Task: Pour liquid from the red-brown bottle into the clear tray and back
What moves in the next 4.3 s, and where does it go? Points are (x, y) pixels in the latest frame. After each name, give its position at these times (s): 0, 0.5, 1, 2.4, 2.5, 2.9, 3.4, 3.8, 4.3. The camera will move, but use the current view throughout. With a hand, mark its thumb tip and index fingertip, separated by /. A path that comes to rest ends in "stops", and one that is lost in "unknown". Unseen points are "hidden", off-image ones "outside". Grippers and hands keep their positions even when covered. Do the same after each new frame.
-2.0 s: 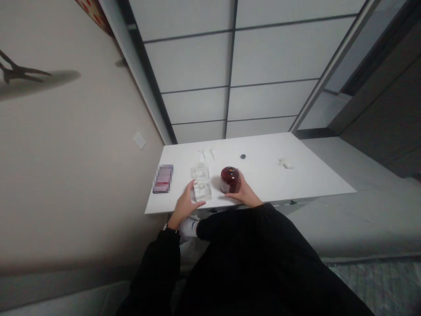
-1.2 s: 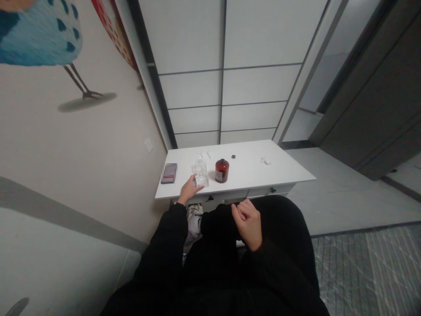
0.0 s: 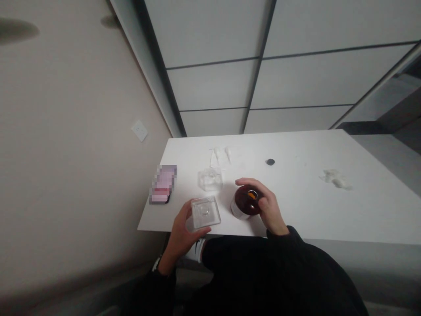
red-brown bottle: (246, 201) (232, 211) (229, 204) stops
clear square container: (204, 213) (203, 209) (202, 202) (205, 200) stops
left hand: (209, 226)/(198, 201) (202, 224)/(188, 193) (202, 218)/(193, 188) (204, 213)/(209, 185) (205, 213)/(209, 185) (206, 214)/(211, 185) stops
right hand: (262, 197)/(239, 184) (221, 234)/(222, 195) (219, 226)/(224, 193) stops

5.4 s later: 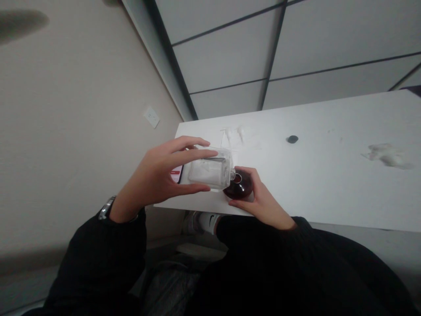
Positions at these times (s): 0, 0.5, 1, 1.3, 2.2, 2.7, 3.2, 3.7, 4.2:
clear square container: (209, 170) (211, 170) (214, 170) (215, 169) (223, 168) (228, 170) (233, 171) (236, 169) (238, 170)
left hand: (208, 185)/(217, 155) (210, 183)/(219, 157) (212, 183)/(220, 146) (212, 183)/(220, 141) (217, 182)/(235, 141) (224, 182)/(250, 143) (230, 182)/(263, 145) (236, 181)/(275, 150) (238, 178)/(274, 150)

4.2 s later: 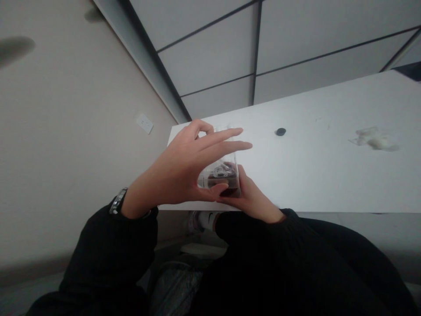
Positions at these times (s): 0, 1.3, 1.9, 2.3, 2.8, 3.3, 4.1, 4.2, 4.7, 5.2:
red-brown bottle: (229, 184) (225, 181) (255, 176) (271, 173) (268, 170) (272, 161) (284, 161) (284, 161) (274, 165) (271, 164)
clear square container: (218, 169) (193, 181) (226, 138) (230, 153) stops
clear square container: hidden (212, 159) (212, 159) (216, 156) (209, 163) (234, 180) (244, 179) stops
left hand: (219, 177)/(248, 148) (194, 191)/(191, 160) (226, 153)/(223, 124) (228, 164)/(226, 142) (210, 174)/(202, 157) (236, 202)/(228, 169) (242, 196)/(238, 174) stops
right hand: (214, 198)/(222, 169) (214, 199)/(221, 168) (245, 193)/(251, 164) (259, 188)/(268, 157) (251, 184)/(272, 161) (253, 173)/(282, 146) (266, 172)/(293, 143) (267, 172)/(292, 144) (264, 173)/(276, 148) (267, 171)/(270, 148)

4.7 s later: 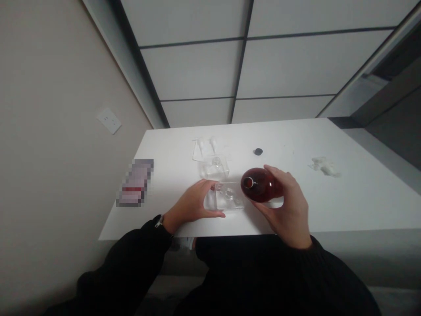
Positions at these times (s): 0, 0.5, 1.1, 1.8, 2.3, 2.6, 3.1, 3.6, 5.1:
red-brown bottle: (262, 185) (259, 184) (262, 185) (265, 185) (268, 184) (270, 184) stops
right hand: (251, 193)/(266, 168) (254, 191)/(262, 168) (258, 191)/(259, 169) (258, 190)/(257, 170) (259, 188)/(256, 171) (259, 188)/(256, 174) (260, 188)/(254, 173) (262, 190)/(254, 171) (264, 188)/(254, 172)

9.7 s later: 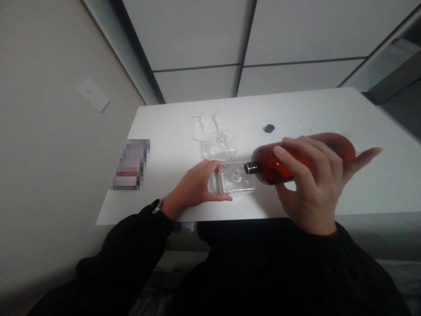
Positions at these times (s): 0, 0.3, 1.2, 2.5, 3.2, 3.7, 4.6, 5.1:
red-brown bottle: (301, 159) (301, 159) (302, 158) (297, 160) (302, 154) (310, 155) (288, 158) (284, 132)
clear square container: (236, 177) (237, 177) (238, 177) (238, 177) (212, 185) (190, 156) (213, 169) (209, 172)
left hand: (232, 200)/(226, 170) (232, 201)/(227, 169) (232, 201)/(228, 168) (232, 201)/(228, 167) (212, 205)/(206, 175) (191, 169)/(182, 141) (234, 193)/(226, 140) (203, 122)/(196, 139)
right hand: (280, 166)/(271, 145) (276, 164)/(269, 147) (277, 164)/(269, 148) (275, 168)/(268, 146) (280, 163)/(321, 135) (288, 163)/(330, 136) (278, 166)/(299, 140) (270, 143)/(295, 113)

